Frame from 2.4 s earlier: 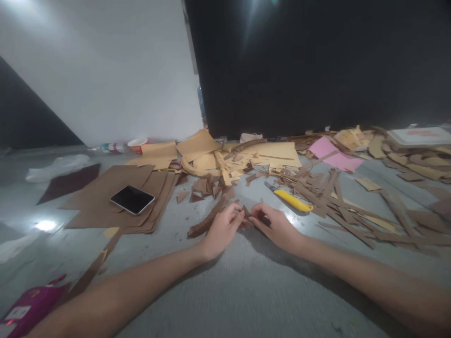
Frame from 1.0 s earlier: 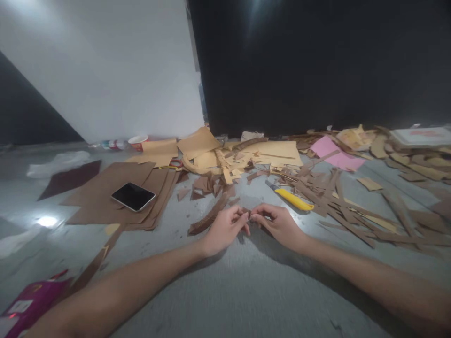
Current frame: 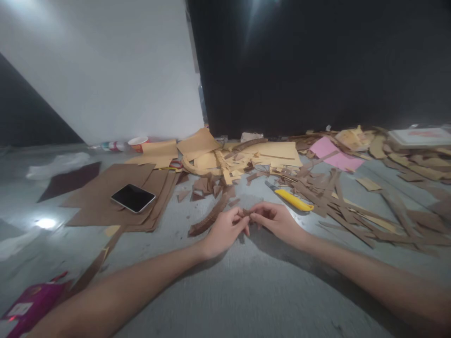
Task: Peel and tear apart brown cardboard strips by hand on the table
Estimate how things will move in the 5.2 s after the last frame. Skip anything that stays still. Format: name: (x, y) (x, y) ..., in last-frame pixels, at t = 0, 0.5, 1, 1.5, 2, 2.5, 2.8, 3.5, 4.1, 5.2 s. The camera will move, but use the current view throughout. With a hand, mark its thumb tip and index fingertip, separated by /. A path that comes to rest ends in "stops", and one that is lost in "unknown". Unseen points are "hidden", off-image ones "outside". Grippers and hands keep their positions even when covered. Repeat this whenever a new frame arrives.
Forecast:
small thin brown cardboard piece: (249, 215) (250, 217) (250, 218) (250, 218) (252, 220) (252, 208) (255, 207) (254, 209) (253, 210) (250, 212)
left hand: (252, 216)/(248, 225) (252, 215)/(247, 226) (252, 217)/(246, 227) (254, 223)/(248, 230) (251, 222)/(247, 232) (244, 217)/(250, 210) (250, 233)/(257, 212) (248, 228)/(258, 214) (249, 228)/(258, 215) (243, 224)/(256, 216)
right hand: (250, 215)/(249, 216) (250, 215)/(253, 223) (250, 215)/(254, 224) (251, 217)/(255, 227) (254, 222)/(251, 214) (256, 209)/(253, 210) (258, 209)/(255, 212) (258, 209)/(256, 212) (256, 212)/(256, 217) (255, 217)/(252, 217)

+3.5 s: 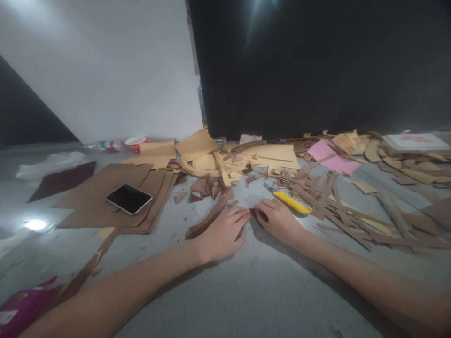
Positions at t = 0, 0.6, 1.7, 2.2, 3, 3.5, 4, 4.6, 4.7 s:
small thin brown cardboard piece: (252, 211) (252, 212) (249, 214) (247, 215) (244, 215) (244, 216) (245, 220) (245, 217) (244, 212)
left hand: (246, 230)/(257, 217) (247, 230)/(256, 217) (241, 226)/(255, 218) (237, 224)/(251, 219) (239, 222)/(249, 220) (247, 221)/(242, 227) (249, 223)/(244, 228) (247, 220)/(244, 225) (244, 213)/(242, 220)
right hand: (257, 211)/(254, 214) (254, 214)/(254, 219) (254, 219)/(250, 219) (248, 220)/(251, 220) (248, 218)/(248, 222) (246, 217)/(245, 218) (246, 221)/(249, 225) (247, 217)/(251, 224) (251, 213)/(249, 217)

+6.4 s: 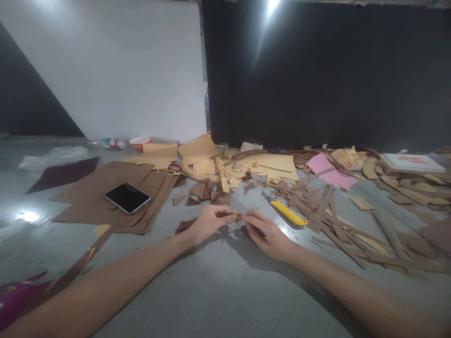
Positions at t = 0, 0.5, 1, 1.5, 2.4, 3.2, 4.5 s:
small thin brown cardboard piece: (239, 217) (238, 217) (241, 224) (242, 223) (237, 220) (246, 218) (245, 229)
long curved brown cardboard strip: (195, 223) (195, 223) (195, 223) (195, 223) (197, 224) (206, 224) (217, 229)
left hand: (239, 216)/(239, 217) (239, 215)/(237, 215) (241, 226)/(239, 228) (242, 227)/(241, 231) (227, 218)/(225, 201) (236, 223)/(239, 222) (243, 236)/(245, 235)
right hand: (248, 228)/(234, 221) (250, 227)/(239, 227) (242, 227)/(246, 235) (245, 224)/(249, 233) (248, 223)/(241, 221) (249, 219)/(244, 220) (247, 230)/(248, 232)

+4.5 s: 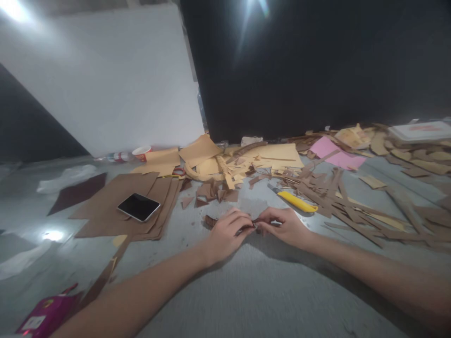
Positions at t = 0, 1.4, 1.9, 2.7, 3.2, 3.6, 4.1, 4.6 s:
left hand: (254, 230)/(256, 229) (254, 227)/(255, 222) (252, 224)/(252, 216) (255, 229)/(255, 222) (250, 223)/(255, 211) (250, 224)/(255, 214) (250, 222)/(255, 214) (252, 228)/(257, 219)

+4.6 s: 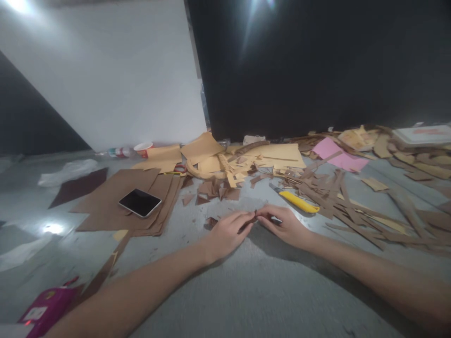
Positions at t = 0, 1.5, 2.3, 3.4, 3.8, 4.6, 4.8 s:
left hand: (253, 226)/(259, 217) (253, 226)/(259, 218) (252, 222)/(254, 213) (246, 219)/(257, 211) (251, 225)/(261, 218) stops

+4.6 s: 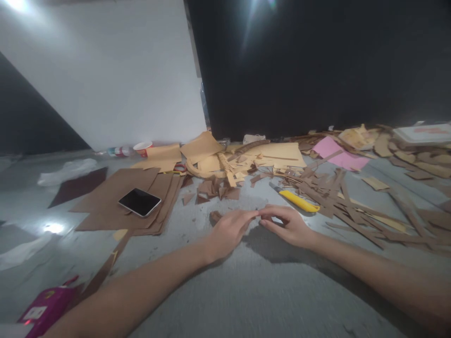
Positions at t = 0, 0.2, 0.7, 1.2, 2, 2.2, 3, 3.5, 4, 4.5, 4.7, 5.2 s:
small thin brown cardboard piece: (260, 213) (260, 216) (259, 213) (259, 215) (259, 214) (259, 214) (258, 214) (258, 214) (258, 214) (257, 211) (255, 210) (249, 213)
long curved brown cardboard strip: (226, 223) (227, 223) (225, 222) (226, 223) (225, 223) (225, 223) (225, 223) (225, 222) (225, 223) (224, 222) (221, 220) (206, 212)
left hand: (249, 223)/(260, 216) (249, 224)/(259, 216) (248, 221)/(257, 213) (250, 224)/(260, 216) (250, 223)/(260, 215) (250, 223)/(260, 215) (250, 222)/(260, 215) (250, 223)/(260, 215) (251, 222)/(260, 214) (249, 219)/(256, 213) (246, 215)/(253, 211) (237, 212)/(243, 205)

